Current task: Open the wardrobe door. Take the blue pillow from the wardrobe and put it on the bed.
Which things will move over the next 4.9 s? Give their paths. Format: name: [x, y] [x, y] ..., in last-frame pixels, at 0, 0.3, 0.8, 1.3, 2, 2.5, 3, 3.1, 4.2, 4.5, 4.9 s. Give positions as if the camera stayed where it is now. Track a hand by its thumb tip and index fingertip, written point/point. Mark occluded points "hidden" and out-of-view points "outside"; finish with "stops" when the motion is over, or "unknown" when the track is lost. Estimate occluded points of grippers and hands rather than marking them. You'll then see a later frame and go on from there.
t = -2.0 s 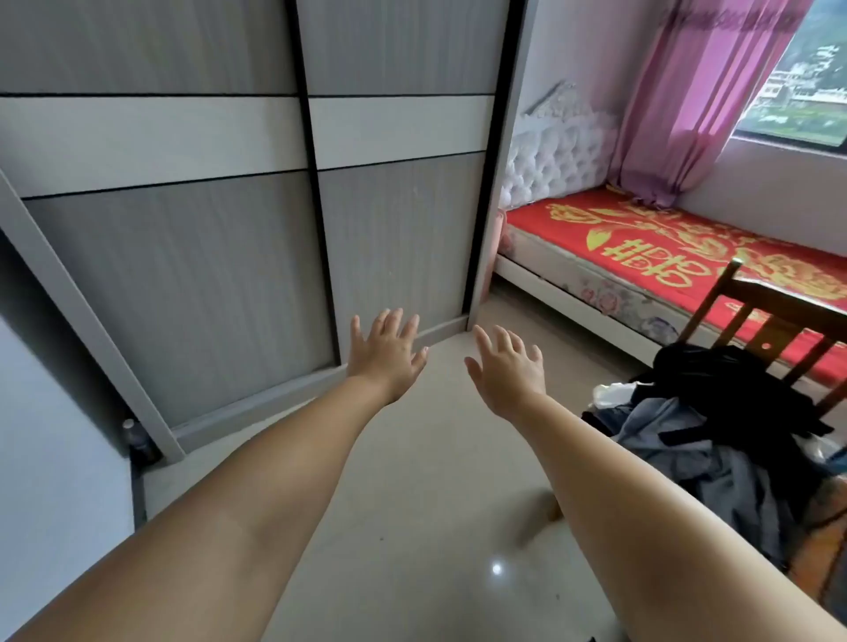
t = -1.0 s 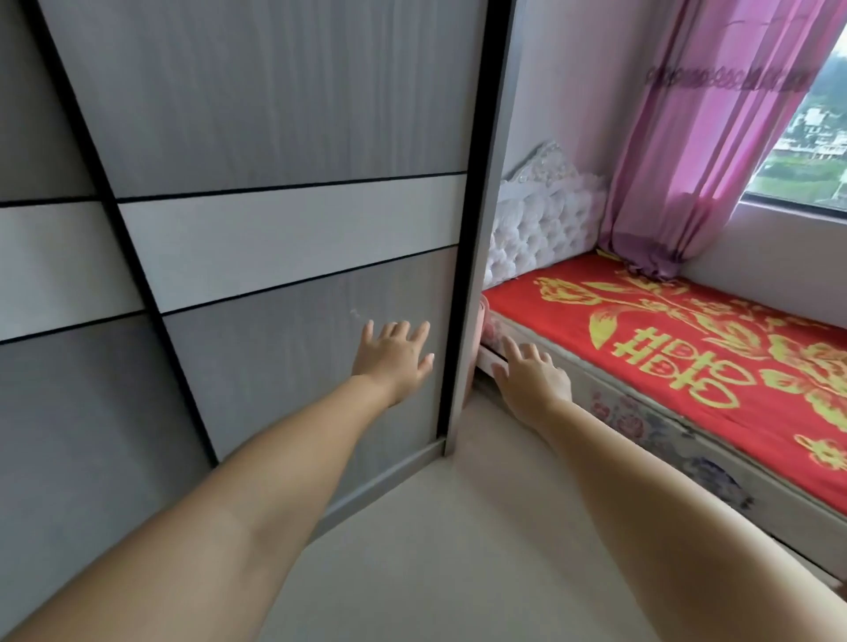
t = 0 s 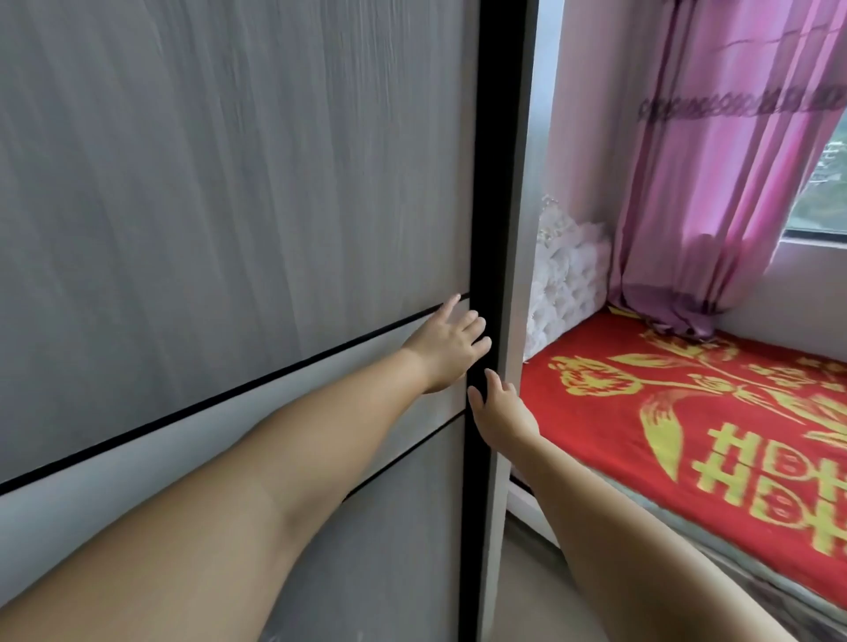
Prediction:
grey sliding wardrobe door with white band: [258, 397] [289, 388] [170, 467] outside hidden hidden hidden hidden hidden hidden hidden
blue pillow: hidden hidden hidden [297, 631] [297, 631] [297, 631] [297, 631] [297, 631] [297, 631] [297, 631] [280, 639]
left hand: [463, 352]/[482, 328] [470, 330]/[475, 313] [416, 354]/[418, 344] [206, 461]/[206, 444] outside outside outside outside [252, 581]/[253, 565] [234, 591]/[231, 573] [229, 606]/[217, 587]
right hand: [472, 384]/[487, 368] [466, 377]/[474, 372] [418, 403]/[424, 402] [238, 517]/[266, 520] outside outside outside/[161, 641] [212, 607]/[241, 596] [295, 551]/[297, 526] [281, 561]/[275, 534] [285, 581]/[276, 550]

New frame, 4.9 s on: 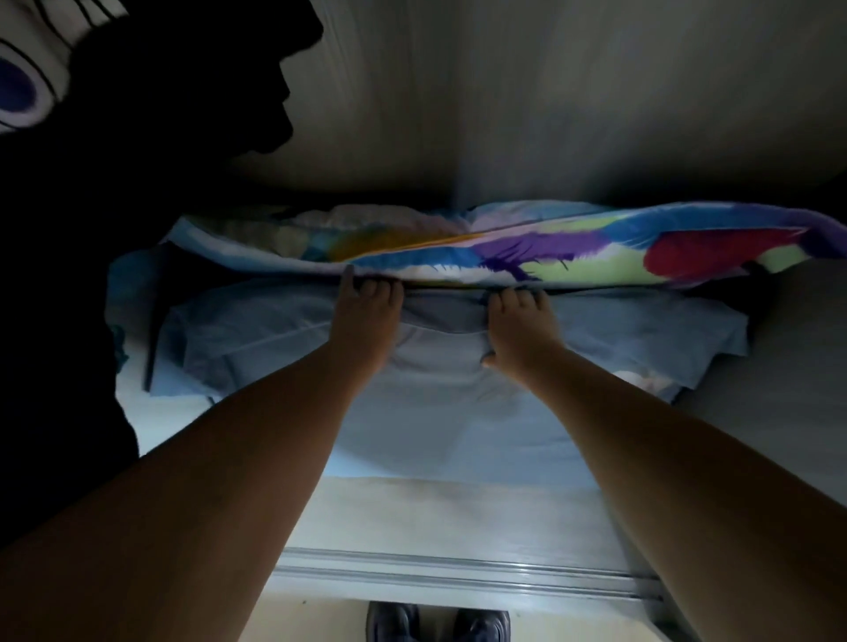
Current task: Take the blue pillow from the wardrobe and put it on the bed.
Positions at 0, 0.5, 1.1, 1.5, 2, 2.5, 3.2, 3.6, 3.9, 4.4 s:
blue pillow: [443, 377] [458, 461] outside outside hidden hidden hidden hidden hidden hidden
left hand: [390, 329]/[387, 285] [361, 410]/[365, 403] outside/[524, 580] unknown
right hand: [483, 357]/[496, 293] [525, 461]/[528, 438] outside unknown

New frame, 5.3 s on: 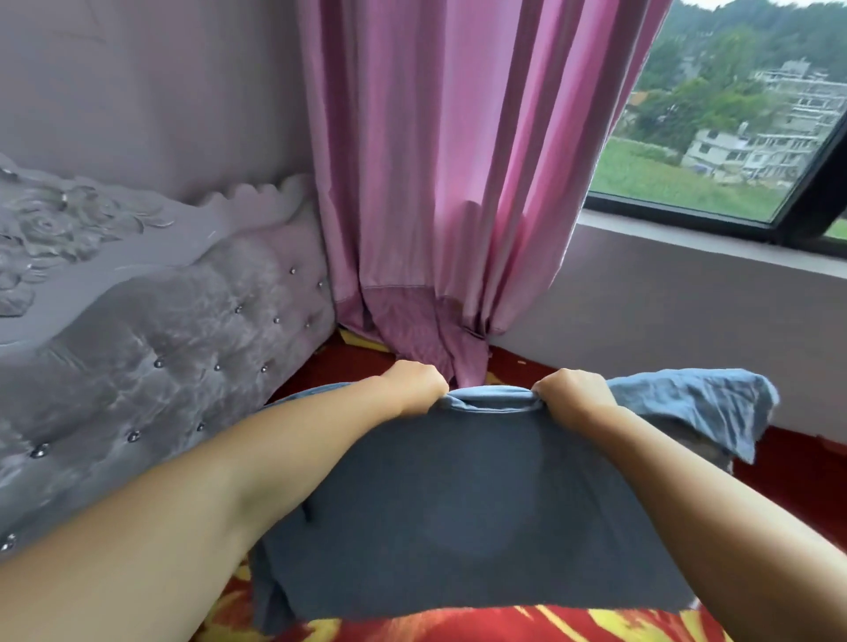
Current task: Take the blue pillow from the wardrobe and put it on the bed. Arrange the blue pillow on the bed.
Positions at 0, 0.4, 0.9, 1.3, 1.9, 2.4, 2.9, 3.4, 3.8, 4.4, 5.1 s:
blue pillow: [476, 503] [403, 383] [418, 346] [399, 343] [393, 328] [382, 354] [382, 356] [374, 356] [378, 358] [380, 348] [376, 366]
left hand: [416, 388]/[423, 394] [355, 351]/[363, 355] [365, 325]/[353, 329] [366, 321]/[351, 331] [332, 325]/[330, 328] [342, 387]/[323, 380] [300, 407]/[266, 442] [293, 419]/[271, 447] [309, 430]/[282, 454] [349, 390]/[322, 394] [244, 310]/[232, 311]
right hand: [553, 397]/[542, 401] [456, 344]/[448, 345] [424, 276]/[416, 286] [415, 274]/[413, 284] [374, 293]/[375, 290] [387, 341]/[370, 335] [406, 306]/[417, 286] [395, 285]/[400, 289] [400, 291]/[400, 291] [374, 361]/[359, 355] [264, 295]/[259, 296]

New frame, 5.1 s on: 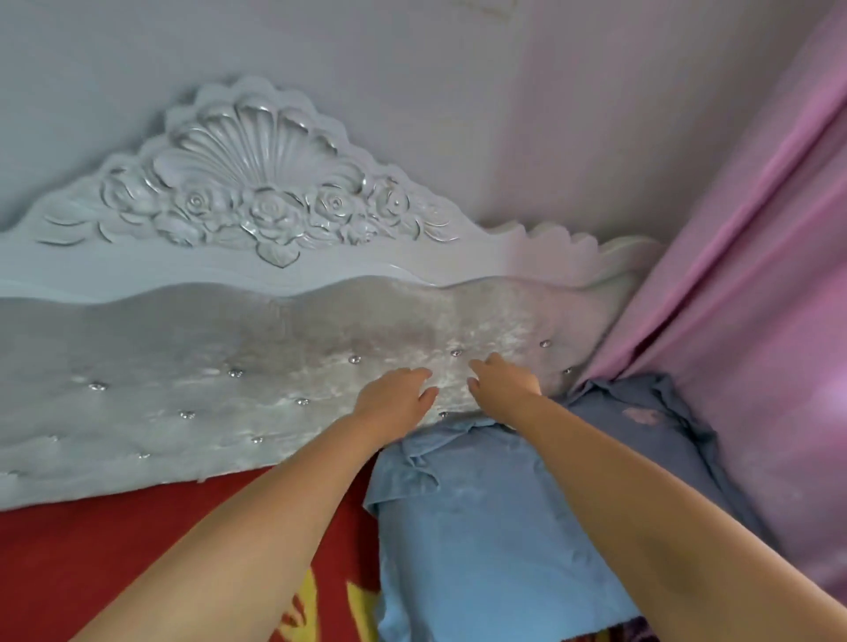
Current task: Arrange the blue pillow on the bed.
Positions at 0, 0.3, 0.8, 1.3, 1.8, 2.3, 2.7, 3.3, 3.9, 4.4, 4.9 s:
left hand: [433, 384]/[428, 370] [477, 339]/[468, 330] [631, 400]/[610, 386] [644, 420]/[617, 394] [470, 435]/[464, 413] outside outside outside outside outside outside
right hand: [474, 374]/[472, 366] [512, 350]/[516, 335] [704, 446]/[706, 417] [777, 462]/[766, 428] [564, 536]/[572, 494] outside outside outside outside unknown

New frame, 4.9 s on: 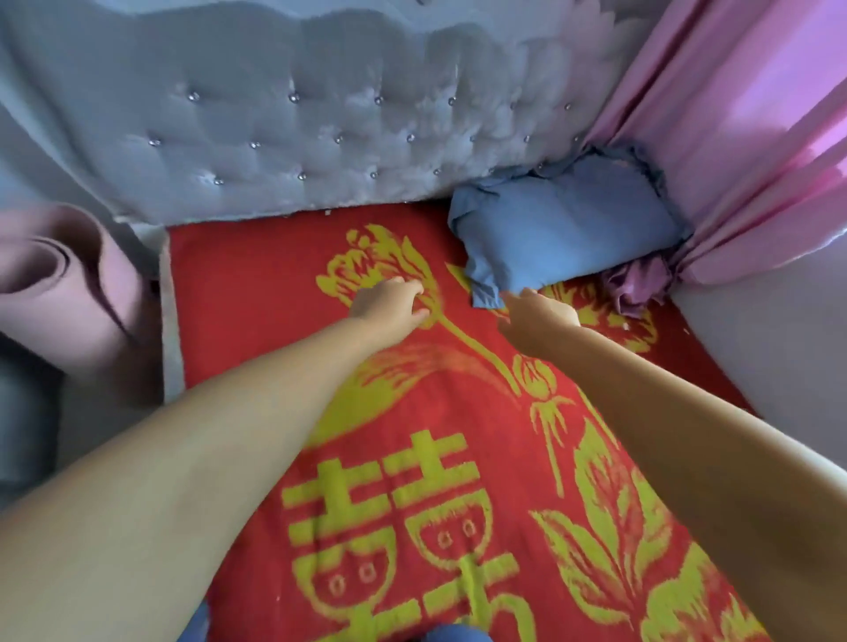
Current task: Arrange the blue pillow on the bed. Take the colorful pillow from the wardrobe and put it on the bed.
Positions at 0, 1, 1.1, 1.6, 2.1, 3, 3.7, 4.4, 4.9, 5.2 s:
left hand: [427, 308]/[419, 291] outside outside outside outside outside outside outside outside outside
right hand: [513, 319]/[504, 306] outside outside outside outside outside outside outside outside outside

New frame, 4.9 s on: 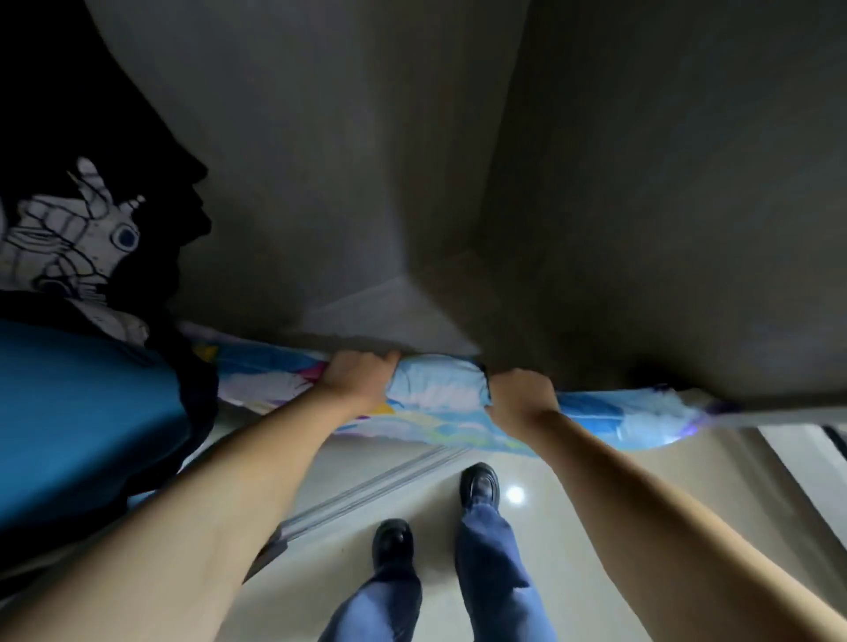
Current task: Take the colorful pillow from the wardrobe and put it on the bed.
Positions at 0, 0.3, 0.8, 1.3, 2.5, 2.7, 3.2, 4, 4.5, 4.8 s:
colorful patterned pillow: [441, 400] [512, 427] outside outside outside outside outside outside outside outside
left hand: [392, 390]/[387, 362] [452, 400]/[464, 359] outside outside outside outside outside outside outside outside/[830, 89]
right hand: [489, 399]/[492, 381] [597, 461]/[594, 422] outside outside outside outside outside outside outside outside

